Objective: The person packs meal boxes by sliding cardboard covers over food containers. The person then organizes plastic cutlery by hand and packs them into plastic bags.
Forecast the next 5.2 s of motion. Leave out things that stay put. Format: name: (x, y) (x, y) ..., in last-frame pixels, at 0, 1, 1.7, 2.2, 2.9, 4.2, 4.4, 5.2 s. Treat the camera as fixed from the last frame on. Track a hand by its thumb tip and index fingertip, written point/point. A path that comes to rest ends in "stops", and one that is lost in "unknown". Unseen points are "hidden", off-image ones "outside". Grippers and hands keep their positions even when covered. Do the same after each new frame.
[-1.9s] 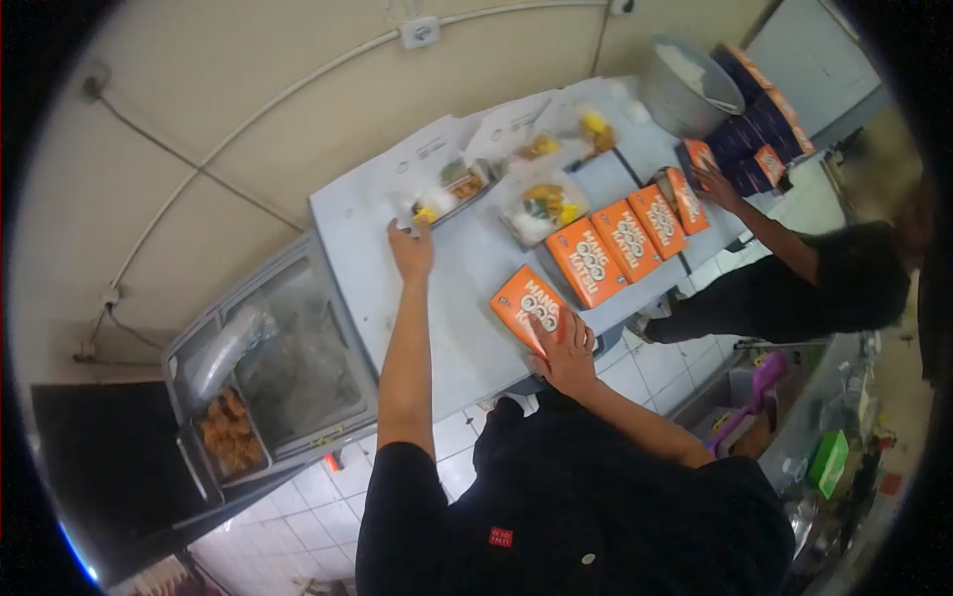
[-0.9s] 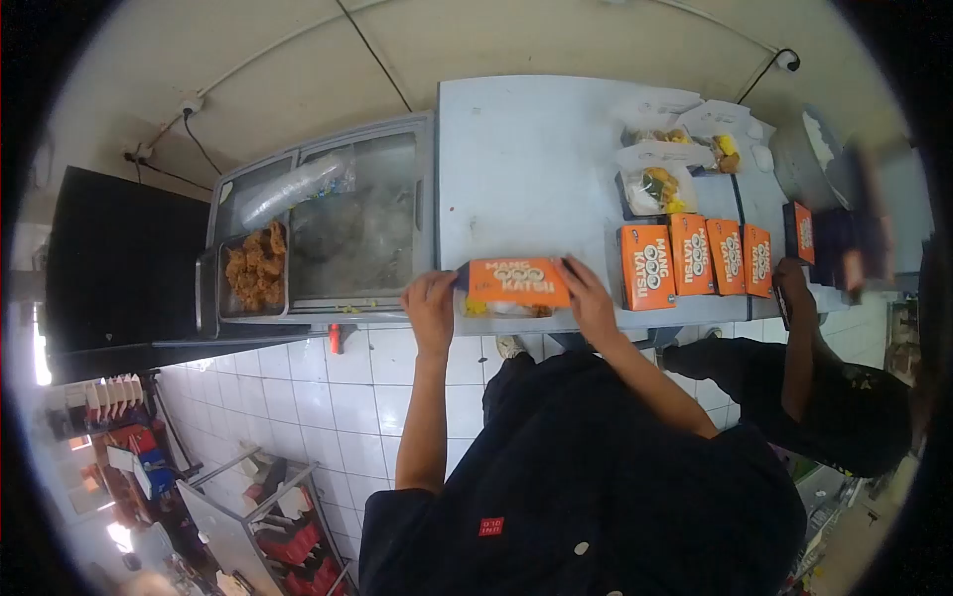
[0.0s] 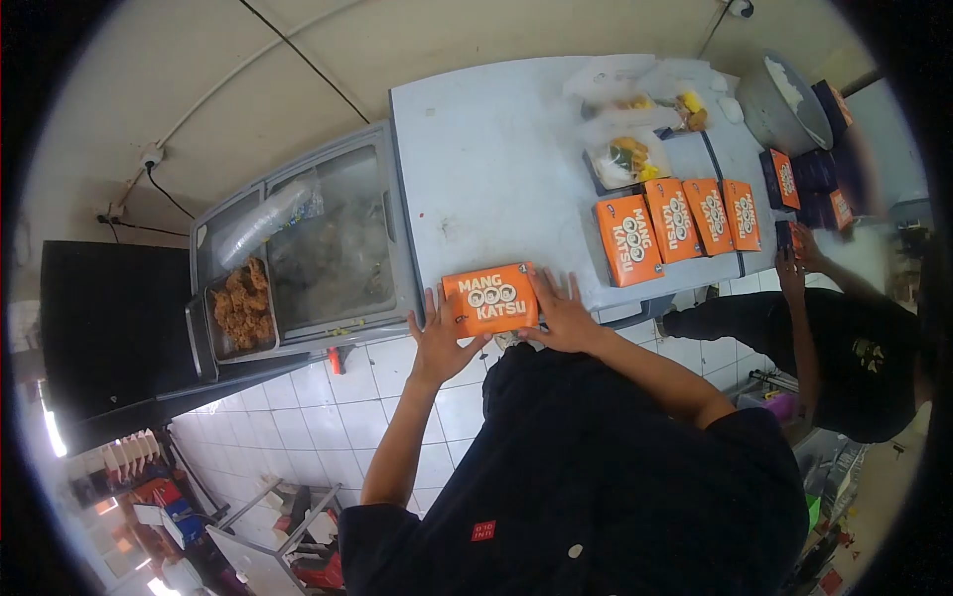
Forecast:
orange meal box: (490, 301) (490, 281) (478, 164) (466, 147) stops
orange meal box: (625, 159) (625, 159) (624, 164) (536, 238) (519, 289) (513, 265) (511, 266) (461, 220)
orange meal box: (621, 110) (621, 110) (621, 110) (621, 110) (621, 110) (621, 110) (621, 110) (596, 141)
left hand: (489, 337)/(448, 294) (475, 323)/(485, 287) (483, 190)/(479, 162) (465, 252)/(455, 230) (490, 321)/(480, 302) (501, 307)/(502, 261) (506, 305)/(502, 261) (458, 256)/(460, 216)
right hand: (524, 333)/(534, 271) (521, 305)/(494, 290) (656, 151)/(658, 151) (588, 215)/(587, 214) (563, 286)/(555, 262) (540, 284)/(515, 267) (540, 275)/(512, 259) (585, 178)/(581, 174)

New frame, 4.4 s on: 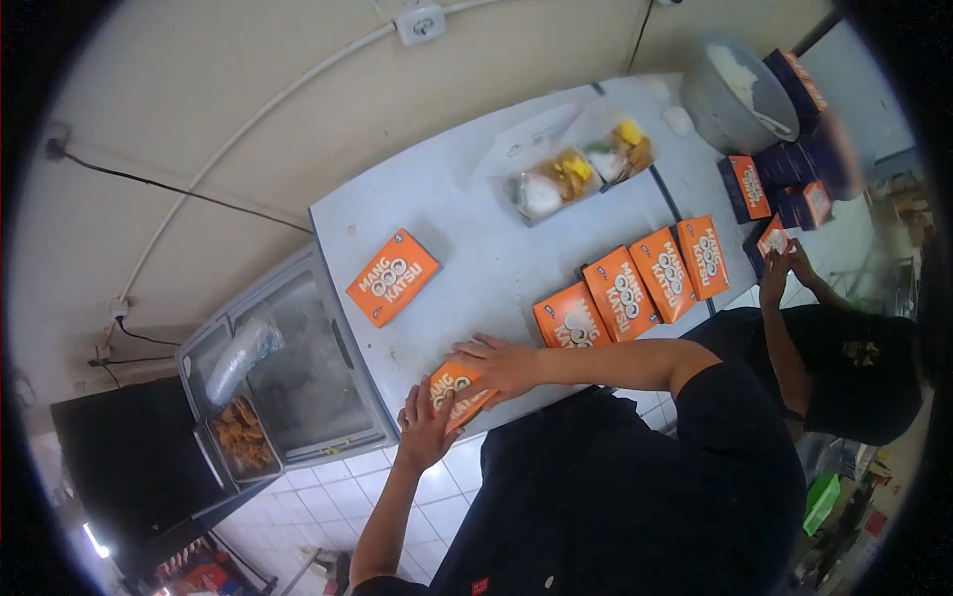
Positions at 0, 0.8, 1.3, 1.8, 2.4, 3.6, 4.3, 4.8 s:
orange meal box: (459, 390) (405, 350) (393, 352) stops
orange meal box: (554, 185) (525, 233) (492, 350) (479, 409) (487, 397) (492, 403) (493, 400) (497, 381)
left hand: (461, 430)/(448, 392) (408, 391)/(398, 359) (395, 393)/(380, 367) (393, 386)/(379, 362) (452, 437)/(442, 419) (458, 422)/(460, 410) (493, 419)/(452, 400) (496, 427)/(476, 389)
right hand: (483, 406)/(453, 399) (514, 287)/(511, 281) (502, 410)/(491, 405) (503, 413)/(496, 399) (532, 404)/(518, 375) (523, 413)/(521, 372) (504, 426)/(495, 389) (516, 420)/(479, 407)

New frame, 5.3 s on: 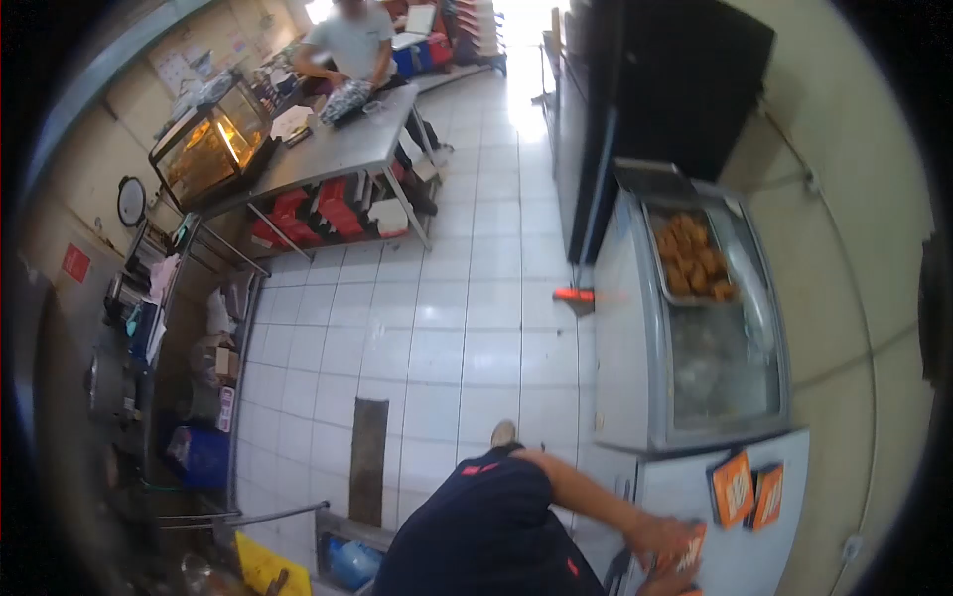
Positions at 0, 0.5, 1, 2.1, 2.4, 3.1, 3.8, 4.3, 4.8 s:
left hand: (638, 575)/(685, 553) (548, 283)/(551, 278) (361, 307)/(356, 312) (368, 89)/(352, 85) (371, 88)/(351, 83) (397, 31)/(397, 34) (360, 75)/(360, 78) (343, 75)/(343, 77) (348, 64)/(349, 67)
right hand: (672, 556)/(695, 549) (599, 343)/(603, 355) (526, 164)/(527, 170) (439, 61)/(439, 64) (446, 50)/(446, 51) (449, 51)/(453, 55) (373, 40)/(373, 41) (360, 37)/(361, 39) (355, 53)/(357, 54)

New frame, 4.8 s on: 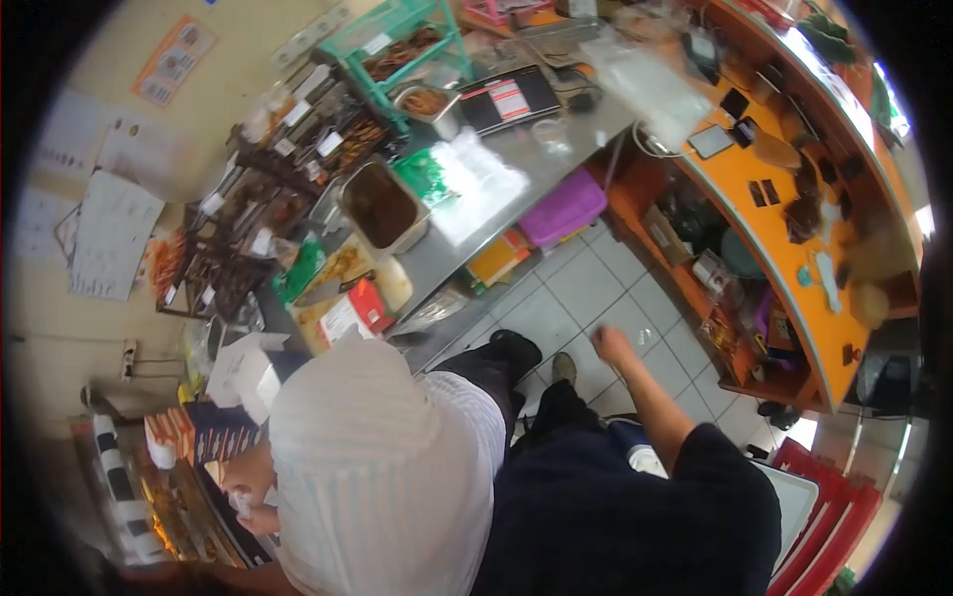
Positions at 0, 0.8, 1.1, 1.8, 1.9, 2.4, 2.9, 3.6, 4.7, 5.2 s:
clear plastic bag: (476, 186) (468, 189) (460, 170) (448, 120) (415, 112) (337, 454) outside outside outside outside
left hand: (469, 492)/(470, 491) (469, 488)/(471, 497) (465, 272)/(458, 275) (499, 149)/(462, 149) (452, 128)/(392, 141) (337, 517)/(335, 529) outside outside outside outside
right hand: (591, 335)/(597, 335) (482, 177)/(477, 174) (477, 162)/(469, 160) (444, 21)/(442, 16) (442, 42)/(438, 40) (357, 388)/(346, 391) outside outside outside outside

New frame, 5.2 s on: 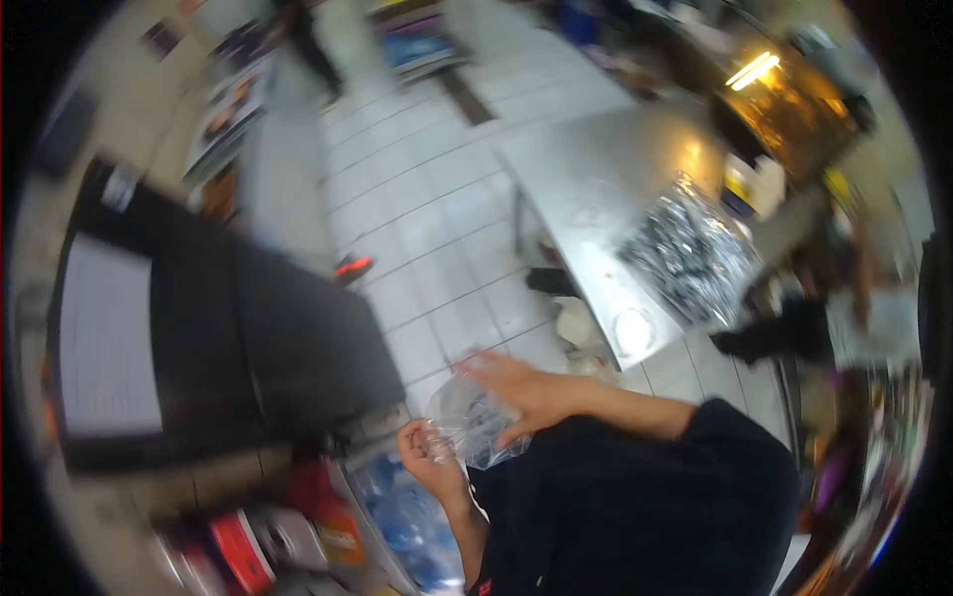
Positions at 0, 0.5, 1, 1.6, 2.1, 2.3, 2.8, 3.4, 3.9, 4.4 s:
clear plastic bag: (476, 420) (335, 227) (460, 139) (593, 132) (604, 131) stops
bunch of wrapped black plastic cutlery: hidden hidden (685, 224) (713, 155) (586, 85) (570, 99) (564, 88) (567, 86) (563, 69) (556, 73)
small bunch of wrapped black plastic cutlery: hidden hidden hidden hidden hidden hidden (726, 216) (708, 168) (583, 78) (576, 74)
left hand: (426, 423)/(426, 427) (378, 265)/(372, 266) (478, 97)/(468, 92) (567, 156)/(583, 155) (574, 81)/(599, 106) (574, 101)/(588, 113) (571, 89)/(581, 97) (577, 88)/(578, 95) (576, 75)/(579, 77) (564, 77)/(569, 79)
right hand: (499, 417)/(460, 364) (430, 204)/(416, 168) (671, 234)/(691, 207) (697, 145)/(714, 157) (583, 74)/(611, 96) (584, 91)/(604, 110) (739, 205)/(736, 212) (726, 163)/(729, 172) (582, 68)/(584, 74) (569, 64)/(579, 70)

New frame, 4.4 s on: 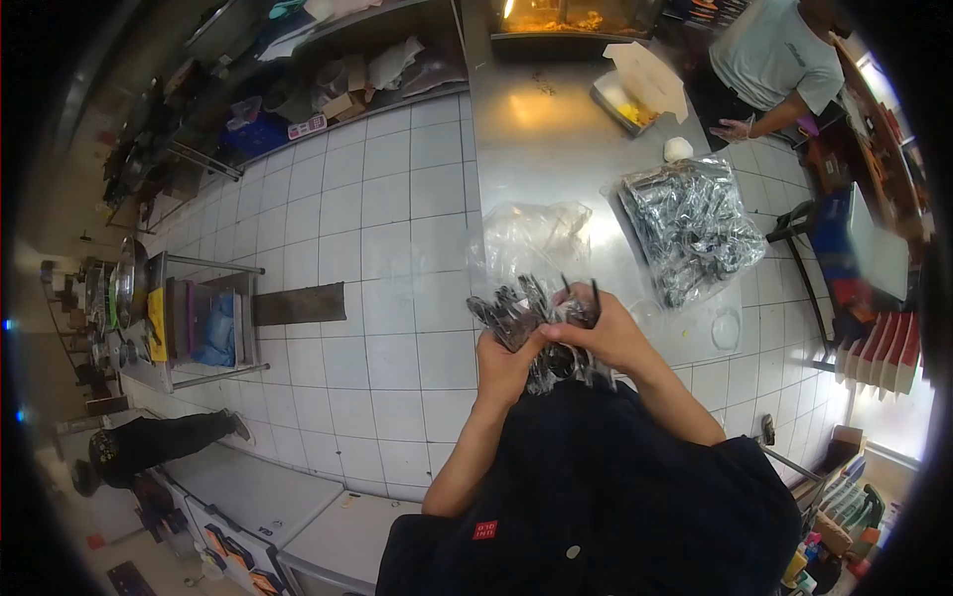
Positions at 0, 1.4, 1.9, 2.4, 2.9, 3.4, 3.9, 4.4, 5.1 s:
bunch of wrapped black plastic cutlery: (518, 328) (512, 319) (512, 320) (500, 324) (502, 326) (516, 347) (517, 351) (522, 346) (544, 328)
small bunch of wrapped black plastic cutlery: (581, 331) (580, 320) (578, 336) (583, 328) (576, 332) (576, 333) (648, 212) hidden hidden
left hand: (542, 327)/(534, 312) (523, 292)/(528, 282) (546, 307)/(539, 304) (529, 298)/(524, 292) (530, 303)/(521, 300) (530, 310)/(526, 305) (518, 318)/(516, 315) (527, 318)/(515, 311) (577, 332)/(568, 317)
right hand: (552, 326)/(555, 308) (551, 325)/(564, 308) (548, 334)/(555, 317) (563, 315)/(565, 305) (556, 323)/(561, 308) (551, 323)/(554, 313) (632, 208)/(633, 211) (626, 224)/(648, 201) (573, 308)/(571, 298)

